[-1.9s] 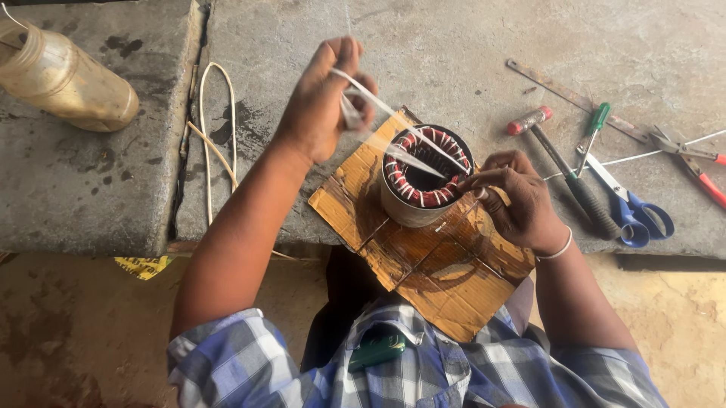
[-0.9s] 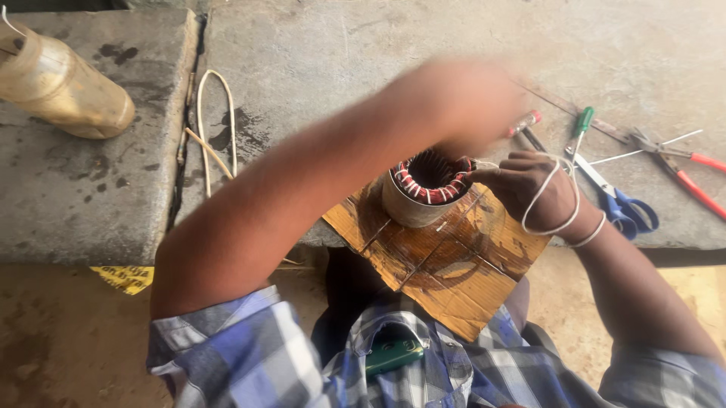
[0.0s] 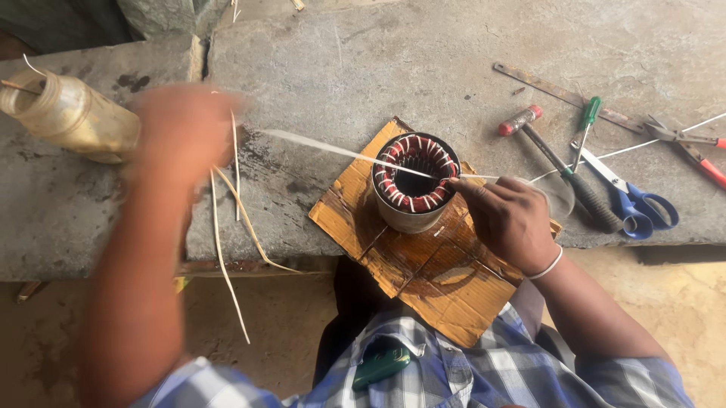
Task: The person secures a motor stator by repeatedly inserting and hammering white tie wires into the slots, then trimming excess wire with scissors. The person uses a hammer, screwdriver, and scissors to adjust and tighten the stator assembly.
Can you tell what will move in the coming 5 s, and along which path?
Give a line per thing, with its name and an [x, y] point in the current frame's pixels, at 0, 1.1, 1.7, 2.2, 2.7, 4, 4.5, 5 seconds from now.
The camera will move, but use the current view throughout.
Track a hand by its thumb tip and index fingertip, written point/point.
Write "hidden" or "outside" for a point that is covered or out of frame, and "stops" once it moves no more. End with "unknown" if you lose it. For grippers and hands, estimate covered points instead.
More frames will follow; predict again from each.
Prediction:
green-handled screwdriver: [586, 128] [586, 128] [586, 128] [604, 105] [641, 143] [682, 87] [409, 164] [425, 175]
white tie string: [352, 154] [473, 187] [471, 178] [409, 171] hidden hidden [458, 193] [459, 195]
left hand: [218, 122]/[232, 110] [468, 143]/[463, 146] [472, 133]/[478, 130] [635, 141]/[645, 136] [637, 119]/[654, 100] [686, 89]/[703, 90] [449, 164]/[446, 159] [444, 183]/[450, 172]
right hand: [467, 198]/[450, 179] [472, 219]/[464, 173] [473, 208]/[461, 173] [476, 226]/[476, 212] [472, 233]/[472, 218] [461, 220]/[459, 194] [454, 214]/[448, 180] [454, 217]/[446, 183]

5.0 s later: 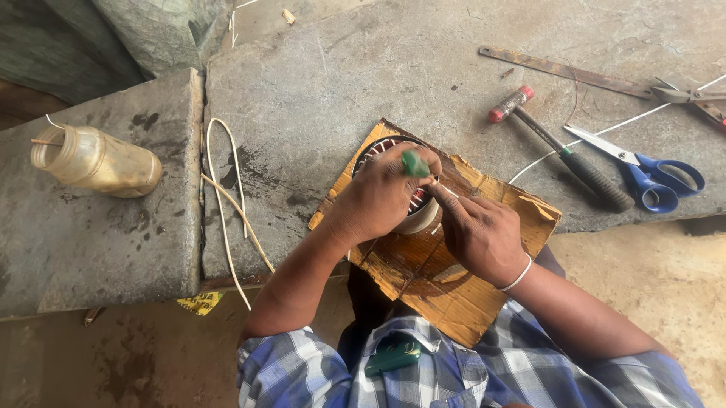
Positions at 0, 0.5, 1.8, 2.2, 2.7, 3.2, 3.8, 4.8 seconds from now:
green-handled screwdriver: [419, 169] [399, 178] [494, 122] stops
red-tipped hammer: [551, 142] [551, 142] [551, 142] [551, 142] [551, 142] [568, 133] [628, 195] [679, 158]
white tie string: [447, 190] [447, 191] [352, 169] [359, 187] [375, 207] [361, 181] hidden hidden
left hand: [427, 181]/[431, 169] [411, 172]/[419, 162] [299, 165]/[313, 163] [322, 174]/[328, 159] [379, 170]/[393, 180] [354, 163]/[360, 165] [349, 170]/[348, 170] [355, 178]/[353, 176]
right hand: [446, 214]/[429, 181] [445, 214]/[431, 176] [455, 204]/[422, 191] [449, 202]/[422, 192] [452, 196]/[424, 189] [498, 160]/[518, 132] [536, 197]/[523, 170] [554, 175]/[545, 161]

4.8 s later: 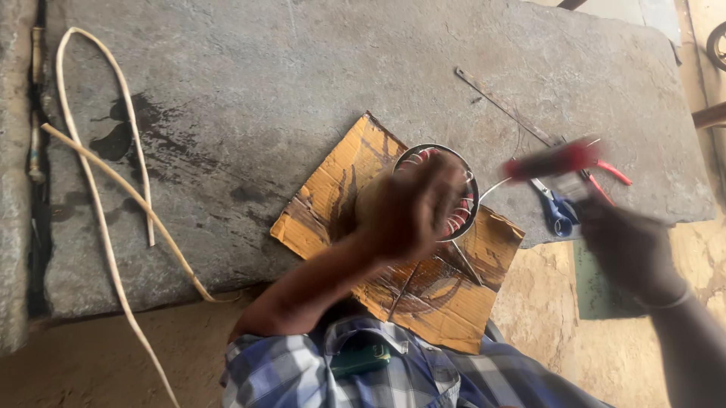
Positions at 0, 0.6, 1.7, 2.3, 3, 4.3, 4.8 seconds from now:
green-handled screwdriver: [462, 254] [462, 254] [462, 254] [462, 254] [462, 254] [464, 218] [475, 220]
red-tipped hammer: [590, 204] [582, 180] [609, 170] [561, 215] [526, 166] [521, 160] [521, 160]
white tie string: hidden [346, 260] [355, 253] [354, 262] [471, 228] [480, 222] [499, 215]
left hand: [471, 203]/[471, 201] [483, 285]/[472, 281] [477, 275]/[461, 275] [482, 278]/[472, 279] [477, 272]/[474, 268] [486, 178]/[470, 152] [491, 234]/[490, 231]
right hand: [587, 217]/[581, 204] [581, 210]/[544, 186] [584, 200]/[537, 172] [560, 226]/[551, 208] [548, 187]/[554, 157] [458, 232]/[465, 191] [471, 229]/[479, 189]

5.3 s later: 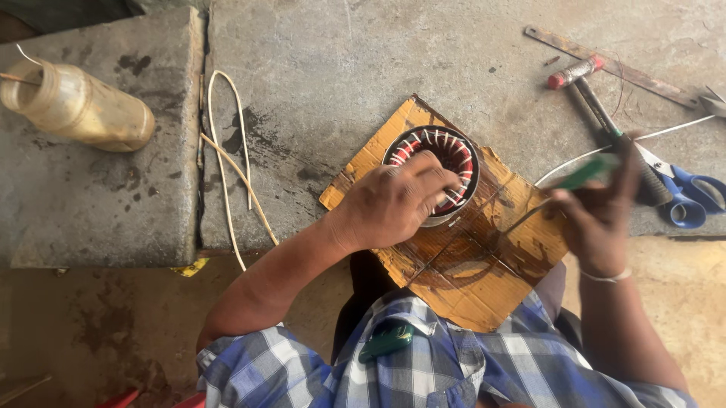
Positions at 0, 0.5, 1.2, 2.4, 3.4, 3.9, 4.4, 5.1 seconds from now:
green-handled screwdriver: [556, 194] [545, 153] [510, 172] [545, 162] [534, 175] [536, 197] [499, 191] [560, 222]
white tie string: [451, 197] [400, 142] [381, 149] [417, 207] [410, 207] [415, 211] [418, 213] hidden
left hand: [447, 197]/[452, 184] [410, 159]/[411, 147] [405, 156]/[403, 142] [406, 158]/[407, 146] [400, 160]/[400, 148] [403, 161]/[404, 149] [410, 166]/[410, 155] [436, 205]/[433, 201]
right hand: [559, 193]/[630, 137] [543, 157]/[624, 102] [515, 177]/[555, 141] [540, 162]/[603, 128] [529, 184]/[555, 165] [536, 207]/[555, 200] [510, 195]/[522, 184] [553, 230]/[579, 216]

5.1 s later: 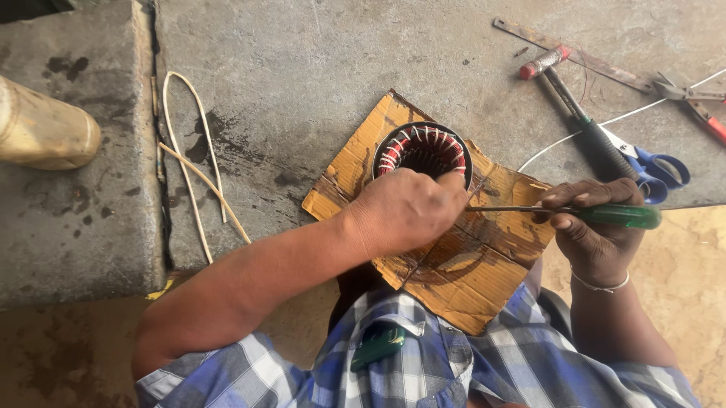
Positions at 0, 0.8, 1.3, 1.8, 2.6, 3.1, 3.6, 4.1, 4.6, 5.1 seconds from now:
green-handled screwdriver: [565, 211] [564, 203] [559, 197] [614, 207] [529, 267] [532, 270] [534, 269] [523, 251] [532, 234] [524, 218]
left hand: [440, 203]/[436, 199] [455, 196]/[450, 194] [432, 198]/[447, 191] [442, 191]/[455, 178] [453, 193]/[459, 185] [450, 194]/[456, 187] [454, 193]/[458, 186] [454, 194]/[456, 186] [449, 196]/[457, 186] [447, 193]/[458, 187]
right hand: [560, 220]/[583, 204] [547, 216]/[579, 192] [545, 213]/[574, 188] [601, 206]/[629, 189] [522, 308]/[527, 279] [516, 310]/[525, 277] [540, 308]/[534, 292] [538, 275]/[511, 265] [543, 256]/[517, 255] [535, 232]/[513, 247]

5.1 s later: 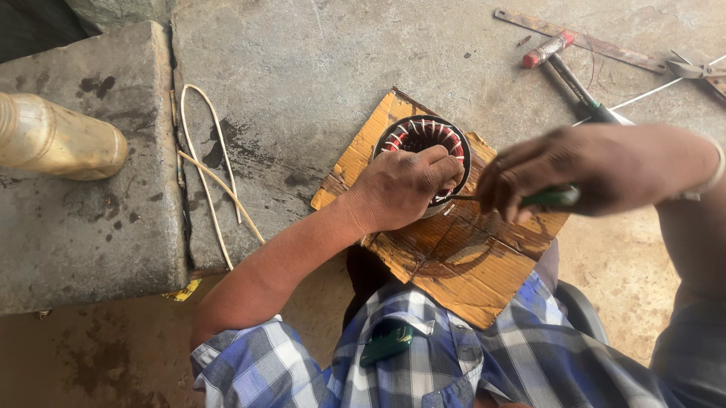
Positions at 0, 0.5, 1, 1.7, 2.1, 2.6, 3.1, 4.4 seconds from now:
green-handled screwdriver: [514, 198] [532, 221] [544, 215] [517, 250] [452, 253] [445, 260] [461, 257] [462, 262]
white tie string: [440, 196] [439, 199] [443, 199] [450, 191] [455, 187] [450, 189] [453, 182] [455, 186]
left hand: [444, 181]/[454, 175] [445, 188]/[455, 176] [449, 184]/[454, 177] [448, 182]/[451, 179] [450, 198]/[449, 187] [449, 191]/[451, 179] [448, 185]/[452, 173] [453, 191]/[452, 177]
right hand: [526, 212]/[504, 227] [554, 252]/[534, 249] [560, 236]/[557, 240] [516, 278]/[515, 271] [450, 296]/[429, 285] [443, 308]/[421, 294] [461, 302]/[441, 286] [462, 305]/[447, 290]

